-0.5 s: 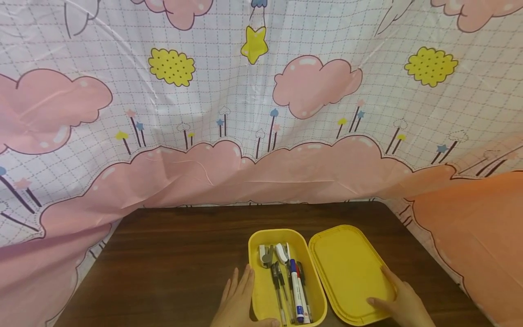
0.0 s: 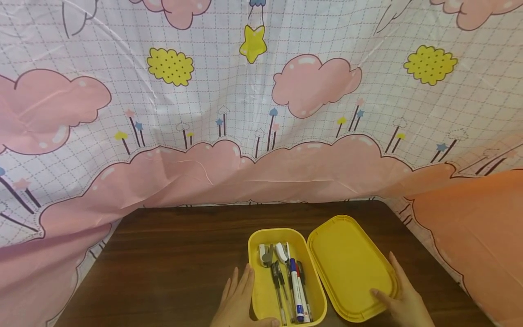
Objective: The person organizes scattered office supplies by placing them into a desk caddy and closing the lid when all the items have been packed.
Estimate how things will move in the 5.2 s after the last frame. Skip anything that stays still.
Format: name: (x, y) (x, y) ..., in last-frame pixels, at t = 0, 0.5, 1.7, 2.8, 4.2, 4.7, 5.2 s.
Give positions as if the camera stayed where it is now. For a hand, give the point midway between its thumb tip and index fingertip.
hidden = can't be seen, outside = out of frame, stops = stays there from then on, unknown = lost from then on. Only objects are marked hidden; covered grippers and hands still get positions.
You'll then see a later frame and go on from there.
yellow plastic lid: (352, 267) (351, 266) (342, 229) (322, 223) (307, 243) (298, 246) (297, 245)
right hand: (382, 268) (379, 267) (365, 236) (338, 247) (314, 265) (302, 271) (296, 272)

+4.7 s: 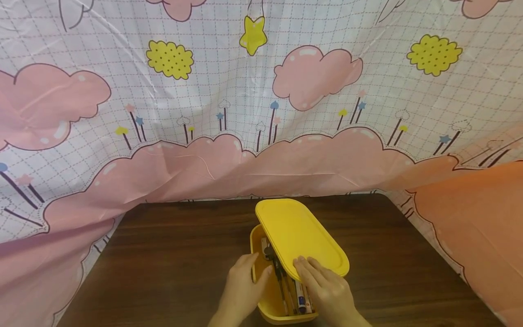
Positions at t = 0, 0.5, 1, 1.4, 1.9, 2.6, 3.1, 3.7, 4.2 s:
yellow plastic lid: (300, 239) (299, 238) (294, 239) (288, 249) (290, 260) (287, 267) stops
left hand: (270, 258) (276, 244) (269, 247) (261, 253) (266, 262) (261, 268) (259, 272) (261, 273) (269, 258)
right hand: (303, 264) (298, 264) (293, 272) (325, 243) (322, 254) (319, 262) (318, 262) (317, 263) (310, 244)

